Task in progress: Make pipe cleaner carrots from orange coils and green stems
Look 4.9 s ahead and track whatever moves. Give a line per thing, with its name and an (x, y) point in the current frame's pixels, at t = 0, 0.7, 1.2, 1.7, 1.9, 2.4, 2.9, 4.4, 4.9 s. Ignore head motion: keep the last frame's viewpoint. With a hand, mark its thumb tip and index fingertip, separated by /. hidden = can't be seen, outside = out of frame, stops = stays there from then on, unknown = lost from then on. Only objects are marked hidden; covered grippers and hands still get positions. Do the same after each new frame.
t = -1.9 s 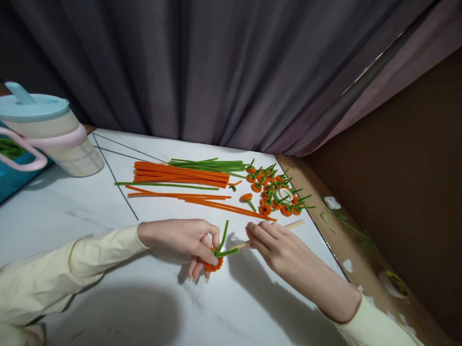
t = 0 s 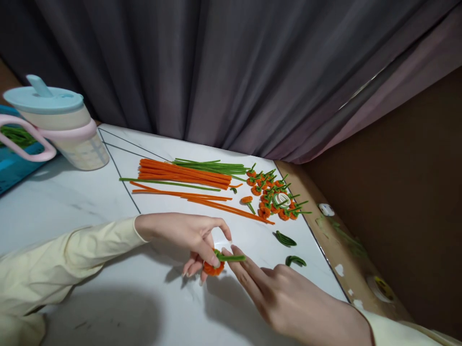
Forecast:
orange pipe cleaner coil with green stem: (214, 263) (221, 248) (226, 244) (227, 245) (232, 246) (232, 245) (228, 239) (239, 273) (237, 275)
thin wooden stick: hidden hidden hidden hidden hidden (244, 254) (248, 251) (296, 251) (296, 251)
left hand: (230, 270)/(232, 248) (227, 252)/(237, 235) (229, 249)/(238, 237) (227, 247)/(243, 235) (231, 248)/(246, 244) (231, 246)/(243, 247) (231, 242)/(237, 239) (244, 269)/(239, 261) (242, 272)/(237, 264)
right hand: (260, 282)/(231, 264) (256, 278)/(230, 272) (243, 264)/(230, 266) (251, 276)/(233, 272) (241, 263)/(235, 273) (246, 266)/(241, 273) (243, 250)/(233, 251) (253, 273)/(240, 276) (247, 281)/(241, 277)

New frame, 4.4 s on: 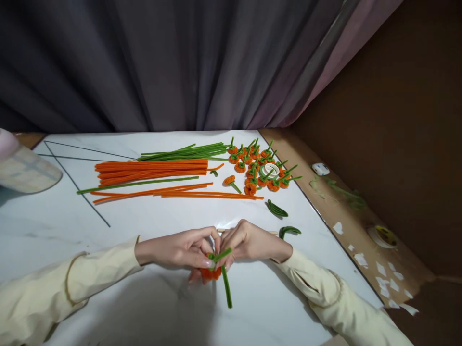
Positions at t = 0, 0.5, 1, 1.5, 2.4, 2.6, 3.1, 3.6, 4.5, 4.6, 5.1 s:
orange pipe cleaner coil with green stem: (213, 268) (212, 271) (211, 263) (212, 257) (213, 242) (215, 239) (215, 240) (219, 247) (217, 259) (216, 243) (215, 237)
left hand: (216, 264)/(216, 253) (214, 268)/(215, 257) (211, 257)/(216, 249) (214, 249)/(215, 244) (214, 236)/(214, 238) (212, 231)/(213, 235) (211, 246)/(217, 237) (210, 249)/(214, 258) (222, 244)/(218, 251) (218, 232)/(216, 239) (209, 240)/(218, 233)
right hand: (225, 267)/(219, 269) (218, 278)/(221, 269) (219, 264)/(221, 262) (215, 251)/(225, 250) (223, 241)/(220, 246) (227, 237)/(223, 237) (226, 238)/(227, 246) (219, 241)/(226, 251) (228, 268)/(228, 258) (233, 246)/(226, 243) (233, 239)/(234, 246)

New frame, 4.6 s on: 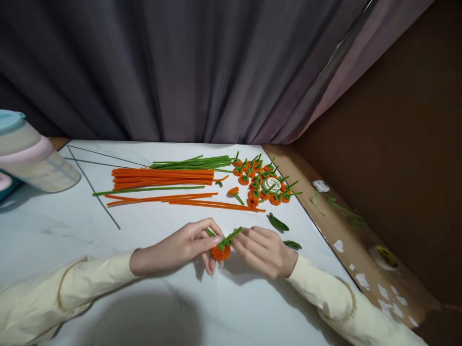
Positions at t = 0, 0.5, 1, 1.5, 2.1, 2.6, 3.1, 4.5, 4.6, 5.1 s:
orange pipe cleaner coil with green stem: (221, 250) (220, 245) (221, 253) (220, 238) (221, 242) (217, 236) (216, 237) (220, 242) (219, 242) (213, 229)
left hand: (224, 240)/(221, 247) (214, 247)/(222, 241) (224, 242)/(222, 236) (221, 240)/(222, 240) (222, 240)/(226, 243) (221, 247)/(226, 226) (217, 245)/(223, 227) (219, 235)/(222, 245) (220, 236)/(223, 245) (214, 231)/(218, 226)
right hand: (237, 254)/(230, 251) (237, 248)/(237, 254) (232, 241)/(231, 250) (231, 237)/(232, 248) (235, 247)/(235, 252) (228, 234)/(230, 246) (226, 240)/(228, 252) (223, 246)/(218, 237) (222, 246)/(218, 237) (231, 231)/(237, 230)

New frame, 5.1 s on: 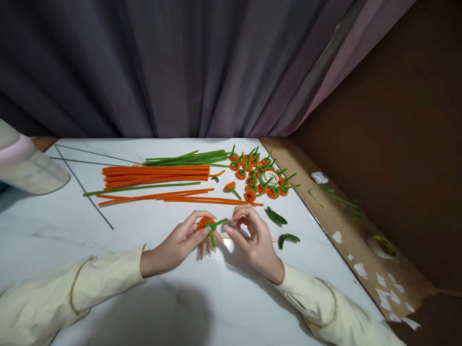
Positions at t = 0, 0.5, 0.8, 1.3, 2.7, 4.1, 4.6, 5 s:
orange pipe cleaner coil with green stem: (208, 226) (209, 233) (208, 235) (209, 229) (210, 225) (213, 230) stops
left hand: (209, 228)/(214, 222) (209, 237)/(213, 232) (213, 246)/(213, 231) (209, 237)/(213, 229) (207, 231)/(217, 225) (215, 237)/(220, 226) (211, 226)/(216, 223) (214, 229)/(217, 226)
right hand: (226, 227)/(233, 225) (220, 233)/(220, 241) (220, 231)/(219, 243) (218, 233)/(217, 232) (217, 230)/(213, 239) (221, 230)/(222, 235) (227, 234)/(220, 235) (219, 238)/(218, 245)

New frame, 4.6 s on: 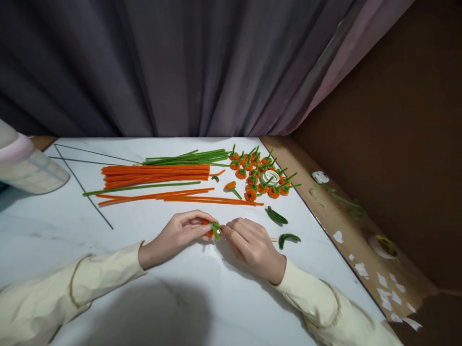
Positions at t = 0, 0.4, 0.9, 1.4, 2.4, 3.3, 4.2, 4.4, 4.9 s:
orange pipe cleaner coil with green stem: (212, 230) (214, 228) (213, 230) (213, 231) (216, 224) (219, 221) (220, 227) (218, 226) (214, 228)
left hand: (212, 226)/(217, 223) (214, 229)/(217, 226) (213, 224)/(216, 223) (214, 225)/(213, 224) (210, 231)/(211, 228) (217, 219)/(214, 225) (220, 218)/(218, 219) (220, 221)/(223, 216) (218, 227)/(220, 224)
right hand: (228, 234)/(220, 235) (220, 238)/(218, 245) (224, 234)/(224, 236) (222, 233)/(221, 235) (216, 229)/(218, 231) (222, 223)/(221, 228) (222, 227)/(224, 231) (222, 225)/(224, 230) (240, 225)/(221, 218)

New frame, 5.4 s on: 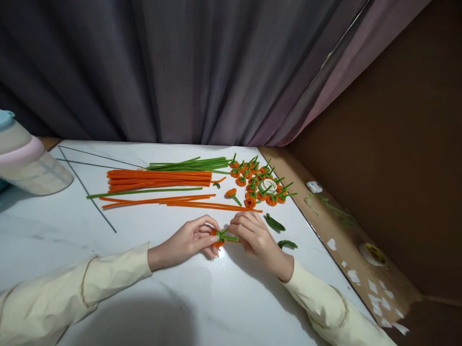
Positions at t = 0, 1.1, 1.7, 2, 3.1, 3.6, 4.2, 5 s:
orange pipe cleaner coil with green stem: (219, 238) (216, 249) (215, 252) (214, 251) stops
thin wooden stick: hidden (268, 234) (262, 238) (227, 242) (227, 248) (230, 249) (230, 248) (245, 232)
left hand: (222, 235)/(219, 234) (222, 245)/(218, 241) (220, 247)/(217, 241) (220, 247)/(216, 242) (220, 248)/(215, 244) (219, 249)/(215, 247) (216, 251)/(218, 250) (218, 243)/(216, 239)
right hand: (238, 230)/(225, 234) (250, 238)/(238, 220) (253, 244)/(228, 241) (252, 247)/(224, 251) (227, 255)/(223, 264) (235, 256)/(223, 263) (246, 261)/(230, 262) (245, 231)/(244, 236)

